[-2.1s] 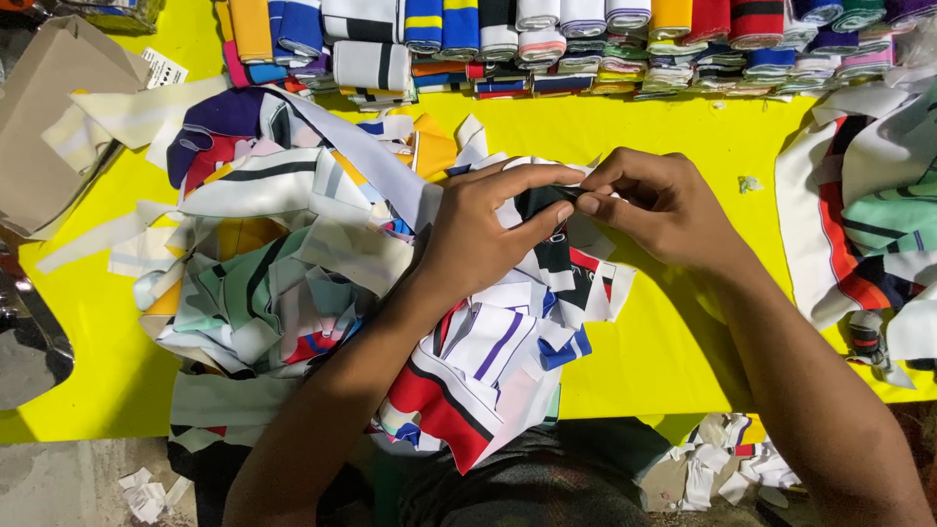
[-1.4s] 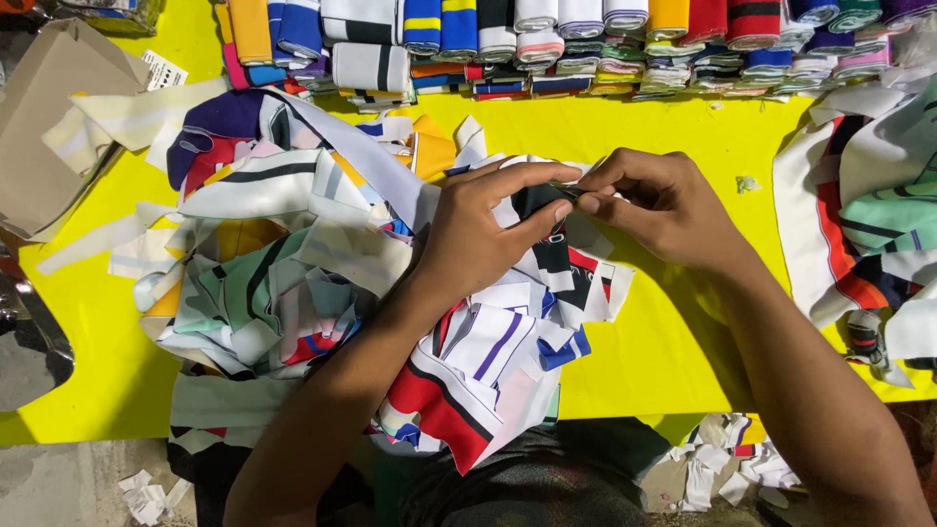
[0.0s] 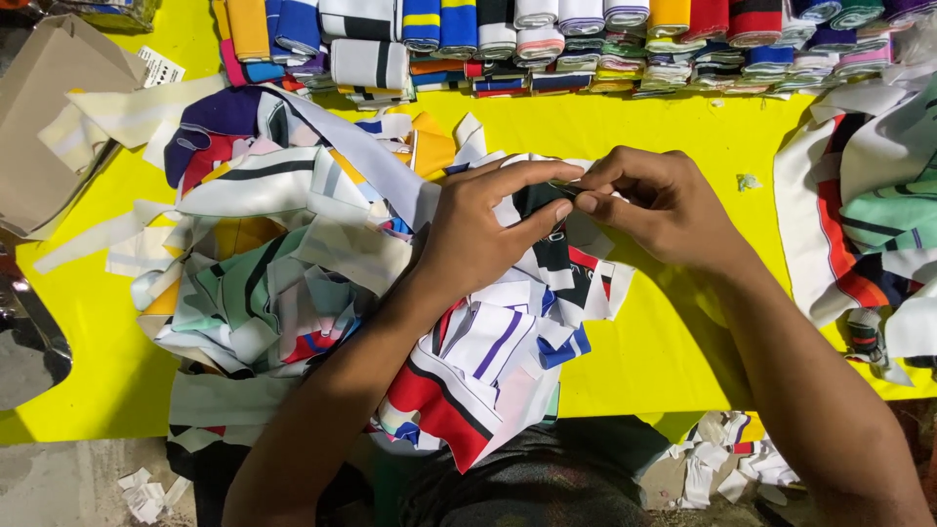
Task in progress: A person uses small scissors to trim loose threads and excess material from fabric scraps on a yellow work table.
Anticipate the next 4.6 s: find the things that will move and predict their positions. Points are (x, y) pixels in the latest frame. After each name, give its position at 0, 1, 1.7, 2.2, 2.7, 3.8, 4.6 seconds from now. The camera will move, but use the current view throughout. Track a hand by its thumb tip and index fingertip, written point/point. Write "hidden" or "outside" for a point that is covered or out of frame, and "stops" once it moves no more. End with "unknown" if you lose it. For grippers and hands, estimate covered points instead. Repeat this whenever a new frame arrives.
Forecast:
small thread snips: (587, 190) (586, 193) (586, 193) (585, 192) (586, 192) (585, 192) (619, 177)
left hand: (566, 205)/(576, 166) (566, 211)/(578, 167) (566, 211)/(578, 168) (565, 212)/(577, 168) (566, 213)/(579, 167) (569, 213)/(582, 166) (562, 195)/(560, 125)
right hand: (587, 203)/(578, 200) (587, 204)/(575, 195) (587, 203)/(577, 198) (583, 203)/(575, 199) (582, 201)/(575, 197) (581, 203)/(576, 202) (568, 197)/(580, 171)

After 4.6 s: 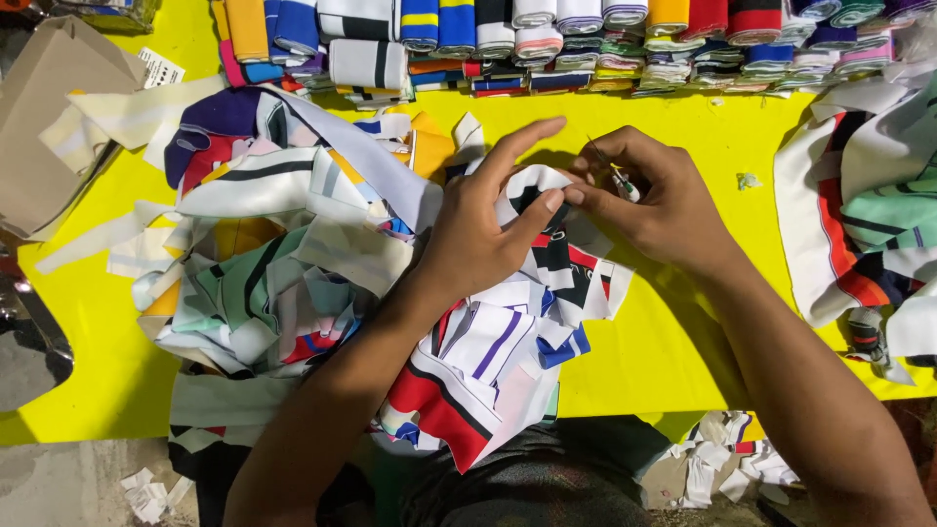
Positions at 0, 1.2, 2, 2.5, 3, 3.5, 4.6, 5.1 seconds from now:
small thread snips: (618, 176) (638, 167) (641, 175) (630, 174) (609, 195) stops
black and red printed fabric strip with white edging: (542, 208) (566, 214) (567, 220) (553, 212) stops
left hand: (560, 194)/(558, 123) (535, 182)/(558, 187) (569, 214)/(581, 190) (567, 211)/(574, 183) (561, 204)/(567, 166) (562, 204)/(569, 171) (571, 210)/(580, 177) (569, 207)/(580, 178)
right hand: (566, 196)/(578, 169) (604, 188)/(603, 187) (611, 193)/(609, 193) (631, 192)/(595, 171) (609, 208)/(603, 197) stops

